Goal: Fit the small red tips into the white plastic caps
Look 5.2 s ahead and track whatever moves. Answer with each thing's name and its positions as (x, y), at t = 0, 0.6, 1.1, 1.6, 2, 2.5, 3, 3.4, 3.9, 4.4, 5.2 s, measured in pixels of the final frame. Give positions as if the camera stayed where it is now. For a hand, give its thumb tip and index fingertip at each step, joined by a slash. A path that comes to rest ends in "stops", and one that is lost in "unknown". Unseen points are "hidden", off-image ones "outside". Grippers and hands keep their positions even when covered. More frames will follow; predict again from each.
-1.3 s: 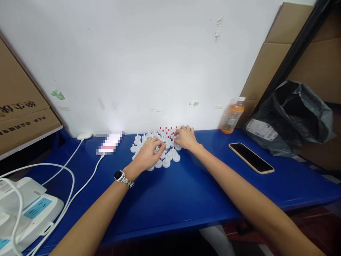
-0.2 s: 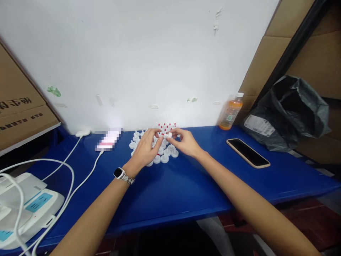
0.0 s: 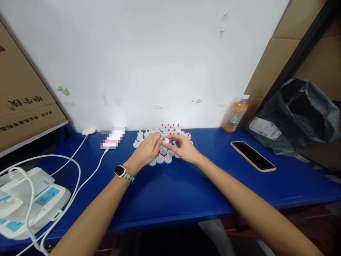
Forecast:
white plastic cap: (166, 142) (174, 133) (161, 127) hidden hidden hidden hidden hidden hidden hidden hidden
white plastic cap: hidden hidden hidden (158, 132) (167, 131) (167, 130) (167, 143) (169, 139) (174, 142) (159, 159) hidden
left hand: (165, 139)/(162, 146) (160, 146)/(161, 148) (155, 140)/(154, 146) (157, 142)/(155, 149) (158, 139)/(157, 143) (161, 138)/(160, 137) (163, 144)/(162, 149) (150, 132)/(148, 145) (153, 142)/(156, 143) (152, 159)/(151, 159) (159, 135)/(158, 137)
right hand: (164, 145)/(163, 141) (173, 134)/(172, 133) (161, 125)/(161, 125) (158, 129)/(158, 130) (166, 128)/(168, 128) (166, 130)/(162, 128) (166, 147)/(162, 142) (172, 138)/(167, 136) (170, 141)/(169, 140) (157, 165)/(155, 161) (164, 136)/(159, 135)

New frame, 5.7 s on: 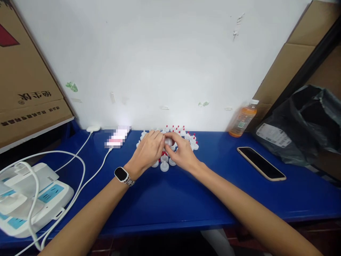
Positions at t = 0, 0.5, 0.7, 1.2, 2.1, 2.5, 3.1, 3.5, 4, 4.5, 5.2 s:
white plastic cap: (168, 142) (182, 134) (176, 134) (175, 132) hidden hidden hidden hidden hidden hidden hidden
white plastic cap: hidden hidden hidden hidden (166, 145) (177, 134) (172, 131) (168, 130) hidden hidden hidden
white plastic cap: hidden hidden hidden hidden hidden hidden hidden hidden (167, 131) (173, 134) (170, 145)
left hand: (164, 138)/(164, 145) (162, 148)/(161, 152) (163, 146)/(163, 152) (165, 143)/(164, 150) (163, 143)/(162, 149) (161, 145)/(158, 149) (164, 148)/(162, 155) (163, 147)/(163, 155) (161, 144)/(160, 152) (164, 142)/(164, 145) (165, 142)/(164, 151)
right hand: (167, 145)/(162, 137) (179, 133)/(179, 133) (177, 132)/(176, 134) (173, 130)/(175, 131) (165, 148)/(161, 140) (177, 136)/(175, 133) (172, 129)/(171, 131) (168, 127)/(170, 127) (168, 126)/(170, 126) (172, 136)/(168, 133) (170, 148)/(165, 144)

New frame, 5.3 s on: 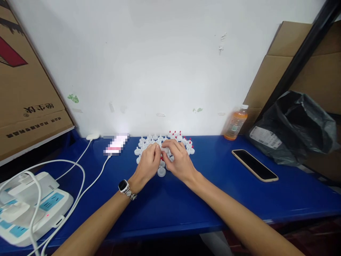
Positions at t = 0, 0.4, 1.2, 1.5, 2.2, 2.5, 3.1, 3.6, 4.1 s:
white plastic cap: (165, 151) (175, 144) (177, 148) (179, 147) hidden hidden hidden hidden hidden
white plastic cap: hidden hidden hidden hidden hidden (193, 143) (182, 148) (165, 148) (167, 153)
left hand: (160, 146)/(160, 156) (157, 150)/(155, 156) (161, 156)/(158, 161) (162, 156)/(160, 161) (165, 150)/(164, 154) (178, 148)/(176, 152) (180, 151)/(176, 151) (160, 146)/(158, 155) (167, 153)/(161, 158)
right hand: (166, 152)/(160, 149) (174, 144)/(173, 143) (177, 147)/(175, 147) (178, 147)/(176, 148) (179, 141)/(177, 140) (192, 145)/(192, 140) (182, 149)/(178, 145) (164, 151)/(161, 145) (166, 156)/(165, 143)

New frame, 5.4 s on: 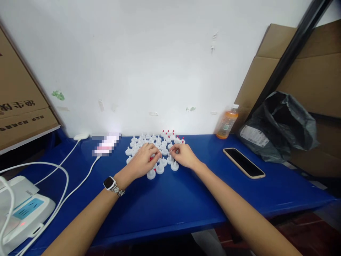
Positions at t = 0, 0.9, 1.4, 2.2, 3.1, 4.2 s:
white plastic cap: hidden (168, 135) (160, 143) (158, 149) (165, 154) hidden
left hand: (162, 153)/(161, 158) (156, 144)/(156, 149) (159, 145)/(158, 145) (156, 145)/(153, 154) (154, 155)/(153, 158) (150, 147)/(151, 148)
right hand: (172, 153)/(170, 154) (169, 132)/(168, 132) (157, 139)/(158, 140) (156, 144)/(156, 148) (162, 151)/(164, 154) (165, 132)/(166, 133)

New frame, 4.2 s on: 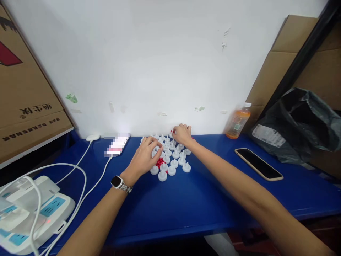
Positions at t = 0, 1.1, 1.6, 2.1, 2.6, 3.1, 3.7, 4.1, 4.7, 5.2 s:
white plastic cap: (174, 134) (182, 141) (172, 156) (175, 154) hidden hidden hidden hidden hidden hidden
white plastic cap: hidden hidden hidden hidden (192, 143) (171, 148) (177, 143) (173, 158) hidden hidden
left hand: (162, 148)/(162, 149) (145, 136)/(146, 147) (160, 155)/(160, 156) (163, 155)/(160, 159) (187, 148)/(183, 152) (168, 148)/(165, 151) (159, 149)/(156, 157) (160, 154)/(159, 159) (164, 154)/(164, 159) (163, 154)/(163, 158)
right hand: (174, 133)/(175, 133) (179, 145)/(176, 139) (171, 153)/(170, 155) (173, 154)/(171, 151) (193, 144)/(193, 143) (169, 152)/(167, 149) (176, 143)/(174, 142) (172, 155)/(171, 157) (178, 149)/(175, 146) (166, 171)/(167, 170)

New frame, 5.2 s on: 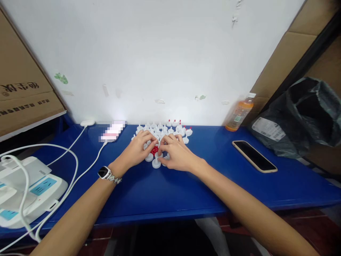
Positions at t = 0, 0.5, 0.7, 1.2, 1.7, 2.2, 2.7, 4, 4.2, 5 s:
white plastic cap: hidden hidden hidden hidden hidden (189, 132) (184, 133) (164, 137) (165, 141) (172, 155)
left hand: (157, 141)/(157, 145) (152, 137)/(153, 142) (152, 137)/(153, 142) (150, 142)/(146, 145) (155, 160)/(152, 161) (174, 141)/(165, 146) (175, 128)/(175, 129) (160, 129)/(156, 140) (162, 139)/(157, 146) (156, 140)/(157, 143)
right hand: (159, 158)/(161, 157) (158, 161)/(161, 161) (159, 161)/(160, 162) (157, 144)/(155, 142) (162, 155)/(163, 156) (189, 133)/(190, 130) (186, 135)/(183, 133) (159, 139)/(159, 139) (163, 131)/(163, 150) (168, 159)/(167, 159)

